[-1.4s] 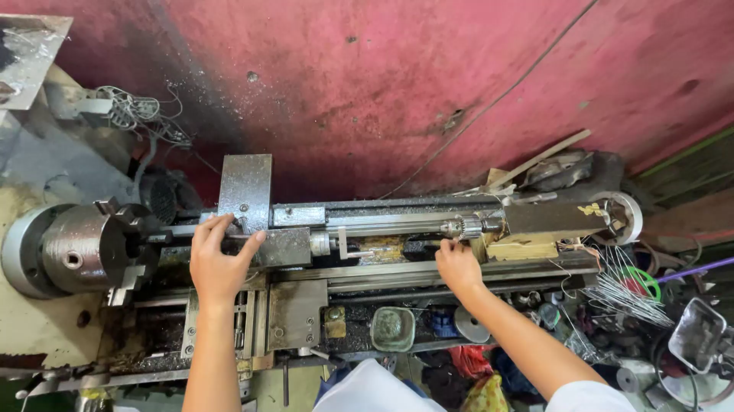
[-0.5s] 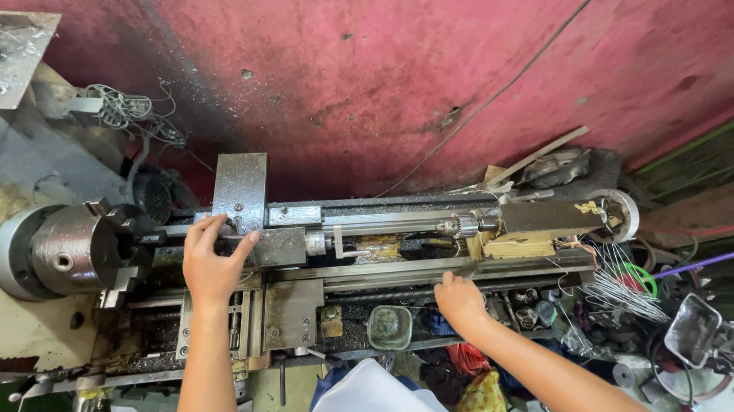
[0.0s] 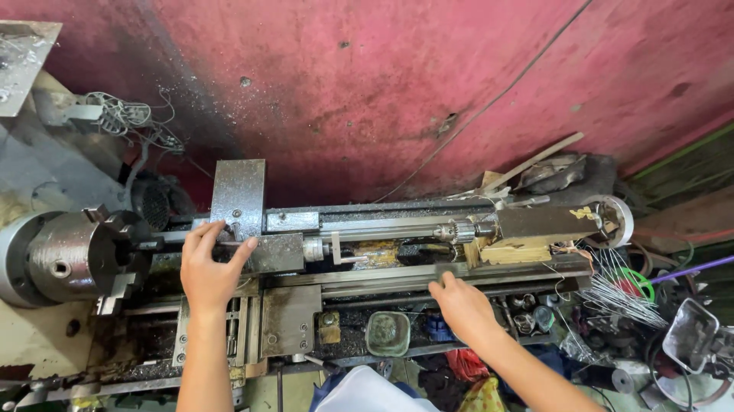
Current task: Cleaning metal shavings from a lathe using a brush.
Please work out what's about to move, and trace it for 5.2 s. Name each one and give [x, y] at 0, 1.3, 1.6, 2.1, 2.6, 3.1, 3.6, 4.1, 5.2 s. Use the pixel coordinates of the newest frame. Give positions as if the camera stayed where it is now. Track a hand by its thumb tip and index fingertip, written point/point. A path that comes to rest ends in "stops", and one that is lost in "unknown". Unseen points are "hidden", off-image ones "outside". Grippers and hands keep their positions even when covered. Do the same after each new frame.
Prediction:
small paintbrush with red-tipped wooden handle: [447, 276] [299, 283] [301, 285] [274, 253] [268, 261] [276, 288] [283, 231] [322, 221] [299, 248]
left hand: [252, 241]/[226, 223] [258, 241]/[224, 226] [260, 240]/[225, 225] [257, 241]/[224, 224] [235, 234]/[226, 225] stops
right hand: [455, 301]/[442, 296] [301, 306]/[302, 300] [300, 297]/[299, 290] [281, 271]/[274, 264] [282, 279]/[270, 274] [287, 302]/[282, 298] [291, 225]/[292, 228] [331, 213]/[330, 218] [303, 245]/[303, 246]

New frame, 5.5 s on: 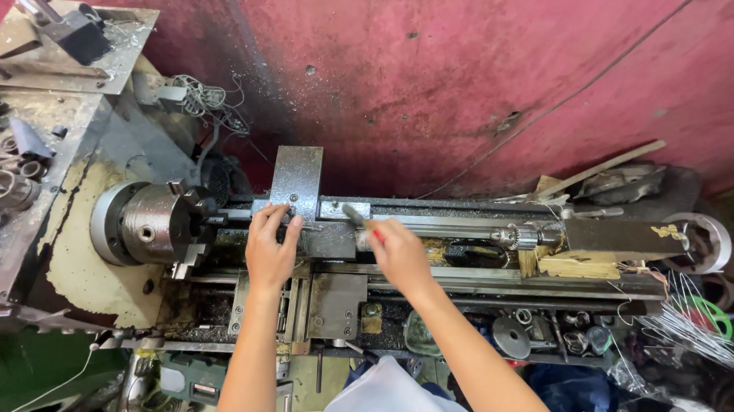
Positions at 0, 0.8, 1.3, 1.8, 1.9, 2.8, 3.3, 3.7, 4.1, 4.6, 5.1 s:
small paintbrush with red-tipped wooden handle: [364, 223] [341, 266] [323, 241] [331, 275] [330, 239] [334, 212] [341, 247] [338, 231] [344, 218] [376, 216] [334, 225]
right hand: [370, 236]/[369, 229] [345, 286]/[343, 279] [327, 258]/[323, 253] [339, 293]/[333, 287] [333, 264]/[330, 255] [347, 211]/[346, 211] [350, 238]/[350, 240] [341, 224]/[339, 228] [359, 215]/[355, 217] [387, 208]/[385, 212] [344, 223]/[341, 227]

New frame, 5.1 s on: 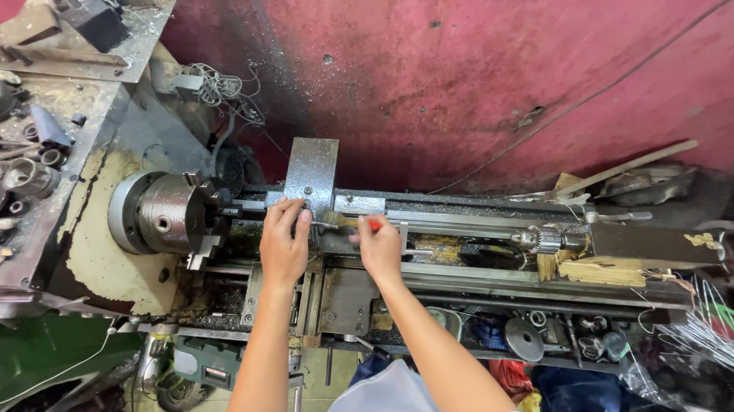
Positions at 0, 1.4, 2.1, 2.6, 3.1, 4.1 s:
small paintbrush with red-tipped wooden handle: [350, 222] [382, 271] [374, 284] [375, 286] [398, 283] [406, 279]
right hand: [360, 221]/[356, 225] [389, 278]/[384, 275] [379, 300]/[378, 285] [379, 301]/[378, 286] [405, 298]/[406, 284] [416, 290]/[414, 279]

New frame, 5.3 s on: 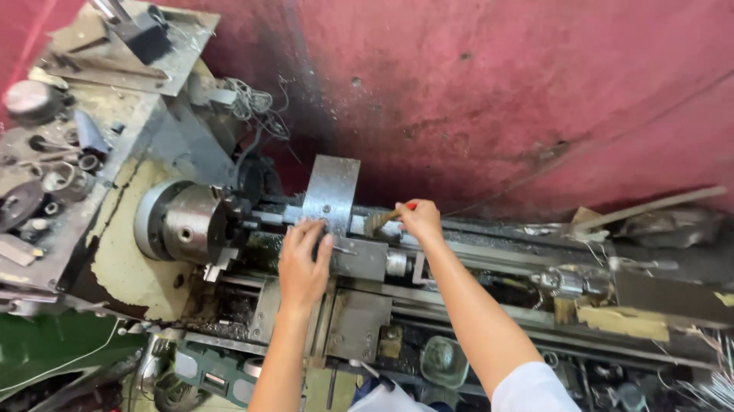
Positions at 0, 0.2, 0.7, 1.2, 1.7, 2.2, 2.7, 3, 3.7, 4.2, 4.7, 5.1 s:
small paintbrush with red-tipped wooden handle: [390, 215] [394, 216] [394, 215] [411, 221] [428, 232] [427, 232] [534, 243] [559, 242] [422, 230] [497, 239] [520, 230] [445, 251]
right hand: [396, 205]/[398, 209] [402, 208]/[404, 212] [404, 207]/[404, 212] [419, 216]/[419, 218] [437, 228]/[438, 231] [437, 226]/[438, 230] [541, 226]/[553, 224] [565, 229]/[579, 229] [428, 220]/[428, 223] [509, 227]/[509, 229] [524, 220]/[529, 220] [453, 254]/[454, 250]

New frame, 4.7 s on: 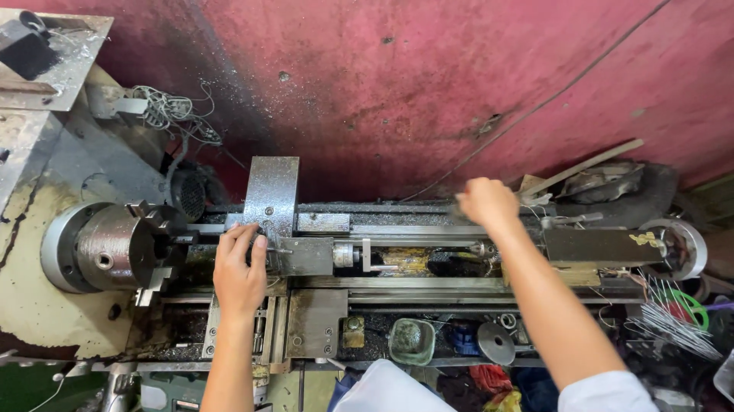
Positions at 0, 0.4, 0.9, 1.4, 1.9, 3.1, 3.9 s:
small paintbrush with red-tipped wooden handle: [460, 207] [393, 239] [389, 258] [492, 271] [458, 264] hidden [390, 262]
right hand: [462, 197]/[467, 197] [400, 240]/[401, 236] [395, 263]/[392, 253] [495, 280]/[501, 277] [455, 268]/[462, 265] [475, 202]/[477, 204] [391, 272]/[391, 261]

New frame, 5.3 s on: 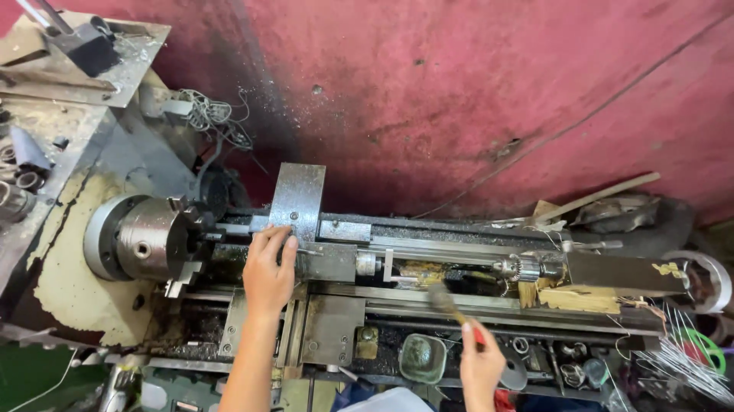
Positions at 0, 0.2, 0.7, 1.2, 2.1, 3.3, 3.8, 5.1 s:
small paintbrush with red-tipped wooden handle: [458, 316] [456, 295] [339, 210] [361, 222] [355, 222] [344, 226] [356, 219] [463, 314]
right hand: [467, 327]/[471, 319] [460, 308]/[464, 297] [346, 204]/[348, 208] [369, 211]/[372, 216] [366, 213]/[364, 214] [356, 221]/[357, 226] [368, 213]/[366, 216] [475, 319]/[471, 319]

